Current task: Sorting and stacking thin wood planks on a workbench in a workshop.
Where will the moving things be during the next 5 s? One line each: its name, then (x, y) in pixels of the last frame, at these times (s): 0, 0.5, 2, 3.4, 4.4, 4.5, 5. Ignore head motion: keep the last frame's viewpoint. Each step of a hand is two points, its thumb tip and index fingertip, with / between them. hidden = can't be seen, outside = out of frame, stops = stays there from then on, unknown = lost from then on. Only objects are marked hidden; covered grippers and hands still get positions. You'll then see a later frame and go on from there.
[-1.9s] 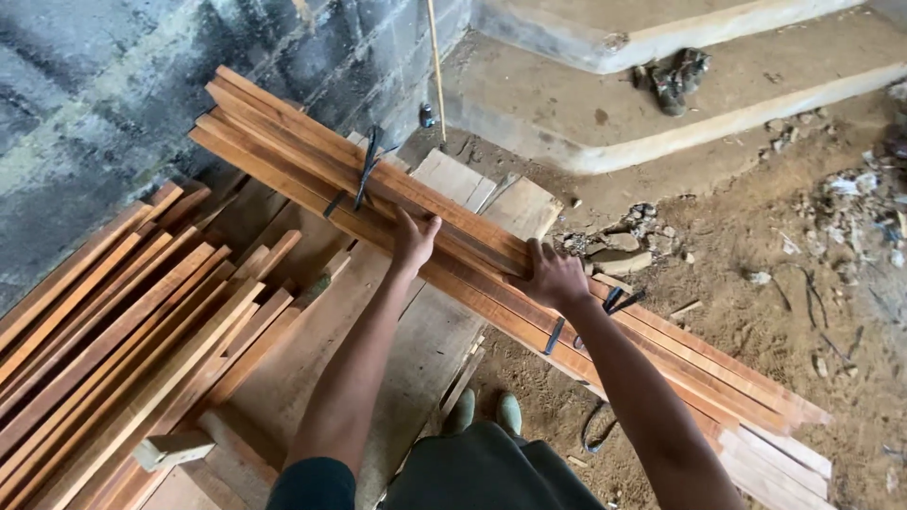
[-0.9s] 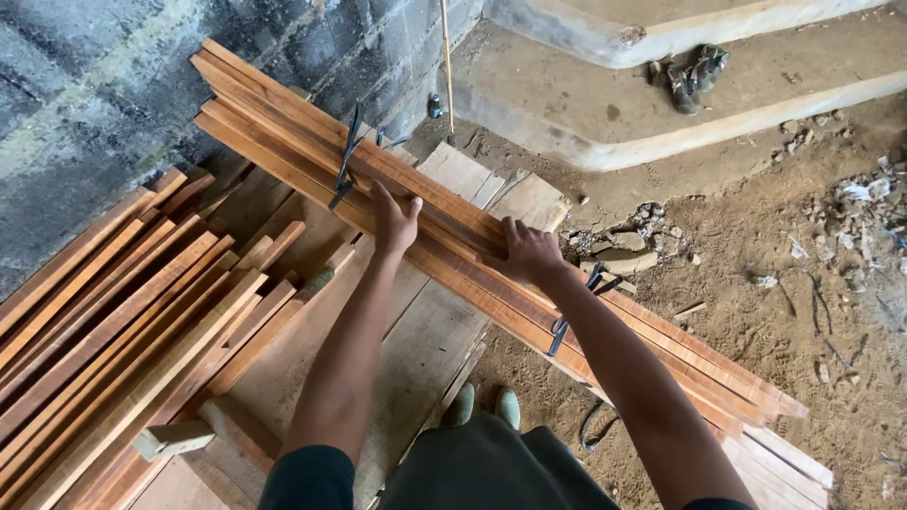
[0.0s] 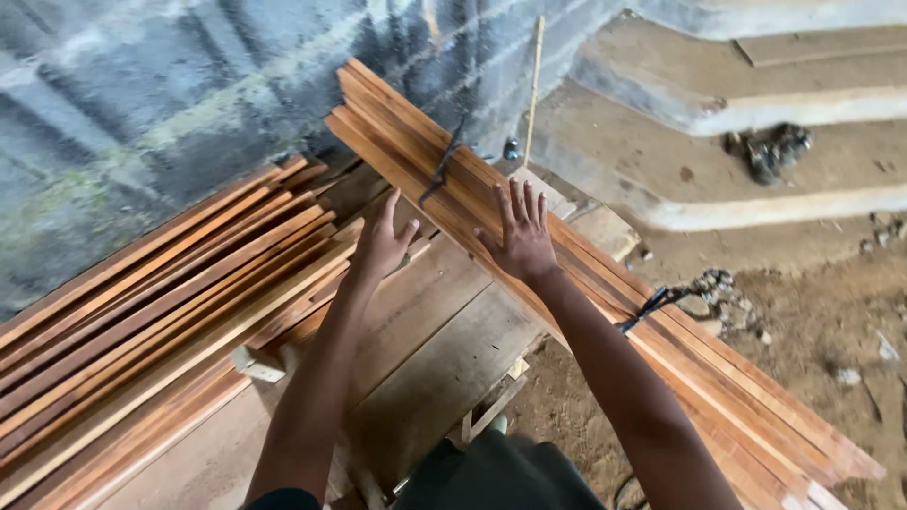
left hand: (416, 226)/(400, 190) (372, 270)/(345, 231) outside outside outside outside (40, 504)/outside
right hand: (471, 233)/(496, 185) (419, 280)/(440, 224) outside/(120, 501) (72, 501)/(75, 452) (142, 439)/(130, 387) (157, 432)/(141, 379) (159, 421)/(156, 375)

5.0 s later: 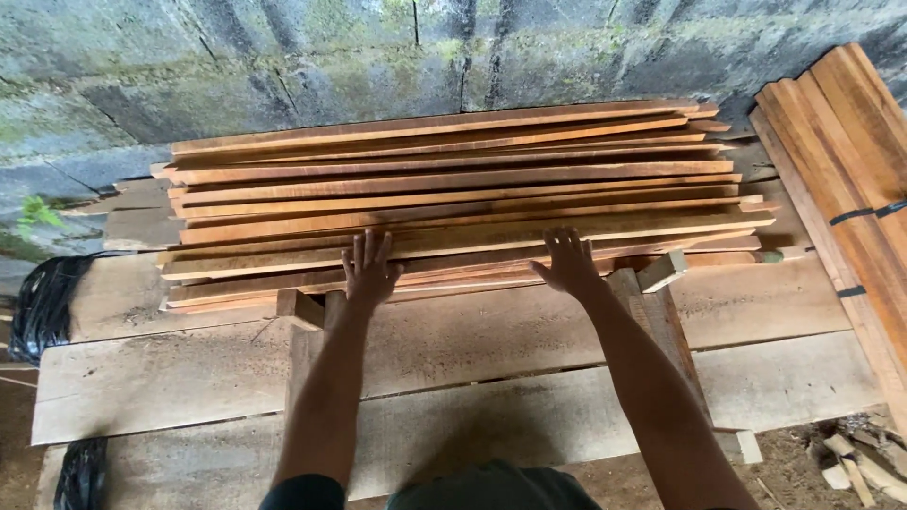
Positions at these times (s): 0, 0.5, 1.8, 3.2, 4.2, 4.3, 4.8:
thin pale wood plank: (468, 241) (470, 244) (470, 249) (465, 294) (473, 326) stops
left hand: (398, 268)/(388, 233) (406, 269)/(390, 237) (373, 263)/(370, 244) (364, 319)/(345, 305) (395, 356)/(382, 334) (402, 354)/(384, 334) (466, 345)/(451, 327)
right hand: (531, 267)/(544, 231) (525, 251)/(541, 234) (553, 248)/(549, 230) (560, 291)/(570, 282) (542, 335)/(550, 313) (542, 337)/(551, 315) (482, 332)/(490, 329)

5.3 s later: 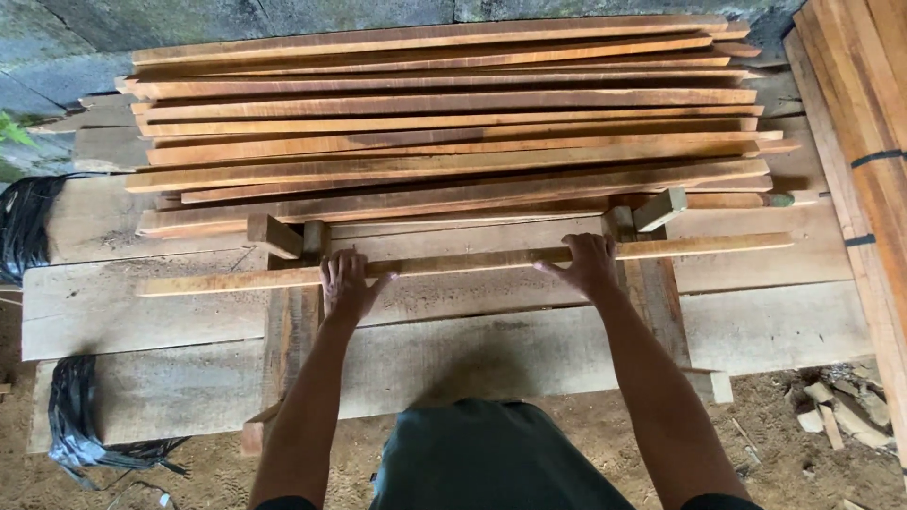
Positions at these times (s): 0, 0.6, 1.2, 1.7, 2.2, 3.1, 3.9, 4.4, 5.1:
left hand: (393, 275)/(364, 259) (390, 258)/(370, 252) (393, 249)/(369, 248) (391, 250)/(372, 249) (393, 250)/(375, 247) (392, 248)/(372, 244) (368, 215)/(353, 208) (362, 219)/(349, 190) (349, 202)/(343, 197)
right hand: (539, 266)/(563, 243) (538, 249)/(554, 238) (538, 248)/(559, 235) (534, 249)/(560, 236) (534, 240)/(561, 234) (531, 240)/(557, 231) (550, 206)/(565, 190) (547, 206)/(566, 172) (572, 199)/(582, 175)

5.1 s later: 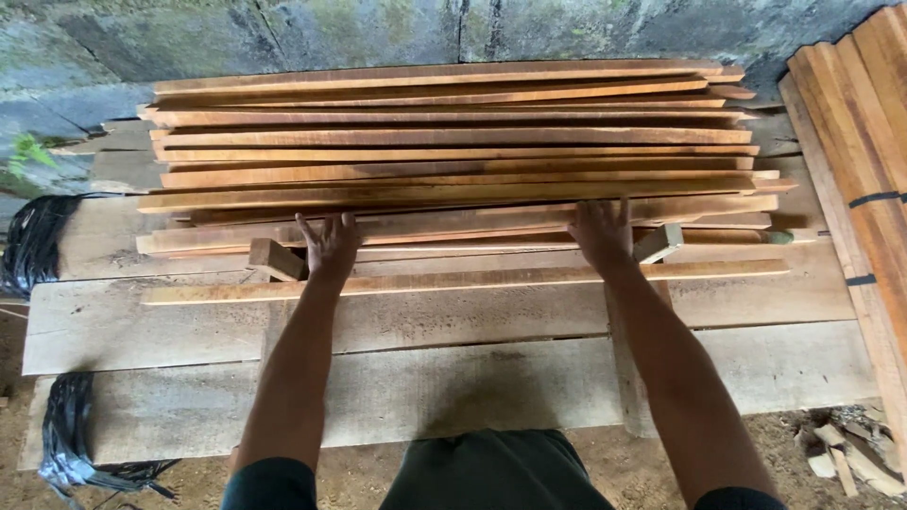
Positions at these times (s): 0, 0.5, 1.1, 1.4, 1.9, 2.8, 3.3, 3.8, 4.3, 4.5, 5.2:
thin brown wood plank: (461, 222) (470, 214) (465, 238) (458, 269) stops
left hand: (353, 225)/(347, 219) (352, 223)/(338, 209) (362, 258)/(331, 229) (360, 285)/(338, 262) (372, 290)/(358, 268) (426, 289)/(413, 270) (430, 288)/(407, 278) (388, 244)/(383, 230) (389, 246)/(383, 225) (387, 243)/(382, 228) (379, 246)/(371, 226)
right hand: (573, 227)/(584, 205) (594, 204)/(609, 195) (582, 240)/(600, 212) (574, 273)/(587, 248) (568, 280)/(572, 256) (521, 287)/(535, 271) (517, 277)/(543, 276) (534, 237)/(549, 226) (540, 238)/(544, 214) (529, 238)/(542, 213) (535, 232)/(551, 210)

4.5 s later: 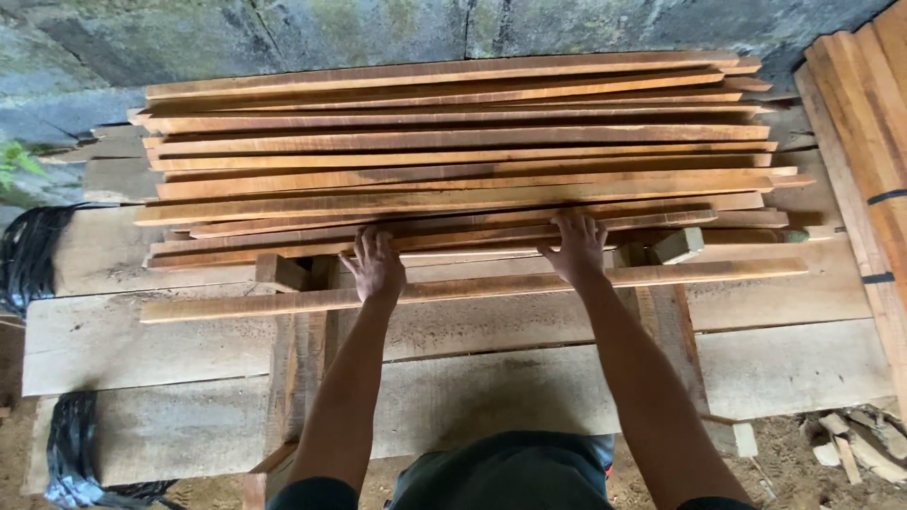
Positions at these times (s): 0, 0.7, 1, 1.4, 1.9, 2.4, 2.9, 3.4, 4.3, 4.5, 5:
thin golden wood plank: (455, 200) (455, 200) (455, 200) (455, 200) (455, 200) (455, 200) (455, 200) (455, 206) (441, 211) (449, 223) (464, 264)
left hand: (392, 255)/(387, 238) (385, 259)/(377, 238) (378, 265)/(372, 238) (390, 253)/(381, 239) (386, 258)/(384, 242) (403, 268)/(398, 246) (372, 230)/(366, 219) (368, 225)/(364, 202) (365, 219)/(349, 197) (369, 241)/(341, 214) (351, 263)/(340, 258)
right hand: (540, 247)/(553, 221) (547, 242)/(564, 221) (548, 240)/(567, 221) (550, 240)/(561, 216) (551, 238)/(563, 213) (548, 247)/(552, 229) (550, 233)/(557, 215) (550, 214)/(560, 188) (571, 204)/(585, 197) (576, 213)/(594, 198) (606, 244)/(618, 244)

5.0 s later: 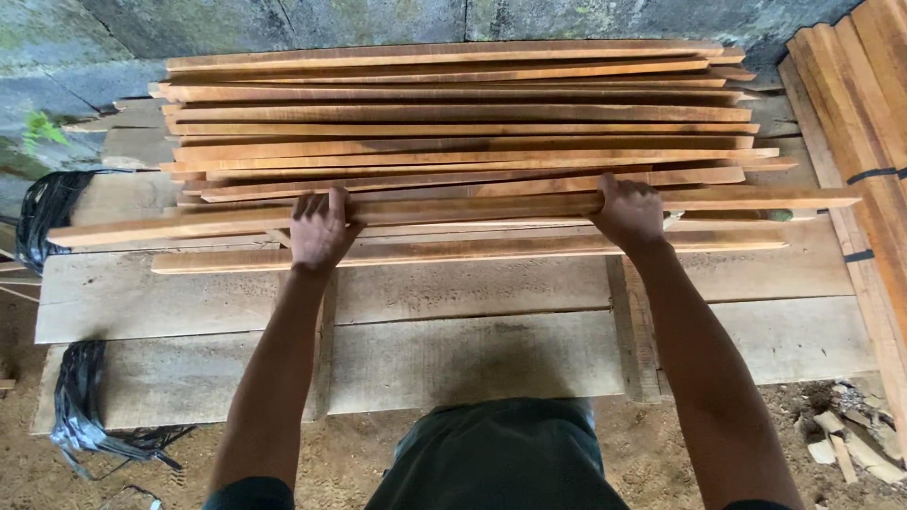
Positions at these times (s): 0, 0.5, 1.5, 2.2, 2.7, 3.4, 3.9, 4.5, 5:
thin golden wood plank: (461, 211) (466, 251) (454, 268) stops
left hand: (355, 210)/(344, 201) (378, 266)/(362, 243) (370, 284)/(361, 260) (377, 282)/(372, 273) (436, 268)/(433, 264) (418, 262)/(404, 234) (426, 258)/(402, 245) (393, 213)/(388, 213) (398, 226)/(385, 205)
right hand: (595, 197)/(606, 196) (571, 254)/(585, 232) (557, 272)/(565, 254) (548, 271)/(559, 256) (519, 270)/(535, 242) (522, 262)/(533, 231) (524, 249)/(544, 241) (542, 214)/(551, 214) (535, 220)/(546, 192)

